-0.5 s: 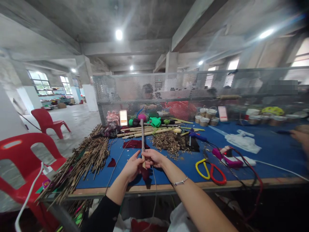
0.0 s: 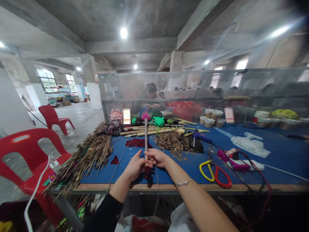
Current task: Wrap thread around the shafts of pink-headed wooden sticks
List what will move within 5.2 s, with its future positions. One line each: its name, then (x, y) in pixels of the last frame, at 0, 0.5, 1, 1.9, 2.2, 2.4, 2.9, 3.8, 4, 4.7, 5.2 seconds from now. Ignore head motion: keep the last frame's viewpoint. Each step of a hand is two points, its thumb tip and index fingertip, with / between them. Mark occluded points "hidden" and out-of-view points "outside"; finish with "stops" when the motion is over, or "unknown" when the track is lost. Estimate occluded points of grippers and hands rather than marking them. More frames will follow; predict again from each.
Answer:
left hand: (149, 158)/(141, 150) (149, 159)/(141, 151) (148, 155)/(139, 149) (150, 159)/(141, 150) (150, 158)/(140, 149) (149, 158)/(141, 151) (147, 160)/(141, 151) (137, 132)/(136, 141) (137, 132)/(137, 142) (152, 147)/(147, 151) (147, 140)/(149, 146)

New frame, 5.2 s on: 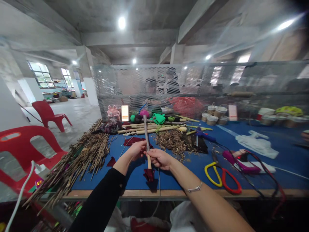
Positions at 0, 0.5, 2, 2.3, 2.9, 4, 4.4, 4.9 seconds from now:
left hand: (147, 140)/(149, 146) (153, 167)/(147, 171) (149, 161)/(149, 168) (148, 160)/(148, 167) (148, 160)/(149, 165) (149, 161)/(145, 168) stops

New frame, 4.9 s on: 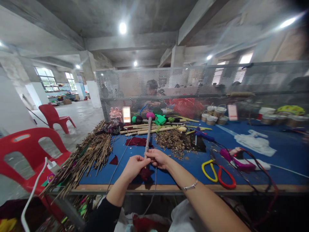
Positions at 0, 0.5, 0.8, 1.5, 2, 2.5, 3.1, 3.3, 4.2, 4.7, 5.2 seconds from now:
left hand: (149, 159)/(145, 164) (149, 158)/(145, 165) (147, 157)/(147, 167) (147, 157)/(141, 151) (150, 159)/(143, 150) (150, 162)/(141, 148) (147, 160)/(139, 149) (149, 160)/(139, 146) (149, 161)/(139, 149) stops

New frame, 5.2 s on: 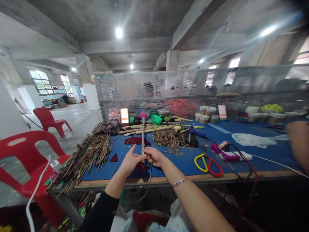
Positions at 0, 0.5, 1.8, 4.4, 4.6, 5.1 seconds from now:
pink-headed wooden stick with dark red fabric end: (143, 140) (143, 142) (145, 144) (147, 148) (146, 148) (149, 147)
gray wrapping thread: (150, 180) (150, 181) (151, 177) hidden hidden (158, 183)
left hand: (145, 155)/(136, 146) (144, 156)/(138, 148) (134, 152)/(135, 160) (137, 163)/(150, 160) (144, 151)/(144, 151) (150, 151)/(150, 153)
right hand: (142, 150)/(145, 152) (142, 151)/(144, 153) (141, 155)/(143, 157) (144, 164)/(144, 166) (143, 166)/(143, 166) (147, 159)/(147, 162)

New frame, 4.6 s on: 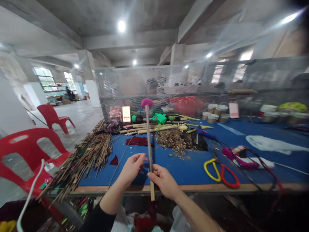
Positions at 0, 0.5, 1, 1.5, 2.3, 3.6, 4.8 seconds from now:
gray wrapping thread: hidden (163, 195) (158, 198) (155, 194) (155, 190) (155, 187) (155, 187)
left hand: (147, 155)/(148, 155) (154, 155)/(154, 157) (152, 170)/(155, 176) (149, 165)/(154, 173) (152, 167)/(146, 173) (145, 161)/(147, 172) (144, 159)/(138, 165)
right hand: (146, 174)/(146, 172) (151, 166)/(151, 168) (148, 163)/(149, 166) (147, 160)/(146, 163) (145, 159)/(149, 161) (144, 161)/(147, 163) (147, 161)/(150, 163)

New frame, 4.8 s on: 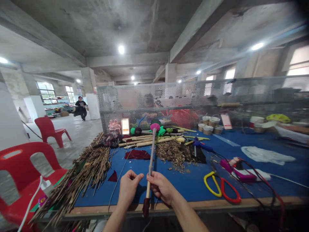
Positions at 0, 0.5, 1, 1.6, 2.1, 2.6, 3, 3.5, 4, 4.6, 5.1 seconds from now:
pink-headed wooden stick with dark red fabric end: (151, 163) (152, 163) (152, 162) (152, 163) (152, 163) (152, 162) (151, 162) (150, 162) (151, 162) (148, 156) (148, 158)
left hand: (143, 173)/(137, 181) (143, 175)/(138, 178) (143, 177)/(138, 173) (144, 177)/(139, 173) (142, 174)/(141, 175) unknown
right hand: (147, 176)/(150, 178) (147, 176)/(150, 179) (147, 176)/(150, 178) (147, 176)/(149, 178) (147, 176)/(149, 178) (147, 176)/(150, 178) (145, 177)/(148, 179) (147, 177)/(148, 180) (149, 176)/(150, 178) (146, 167)/(148, 169) (145, 170)/(146, 172)

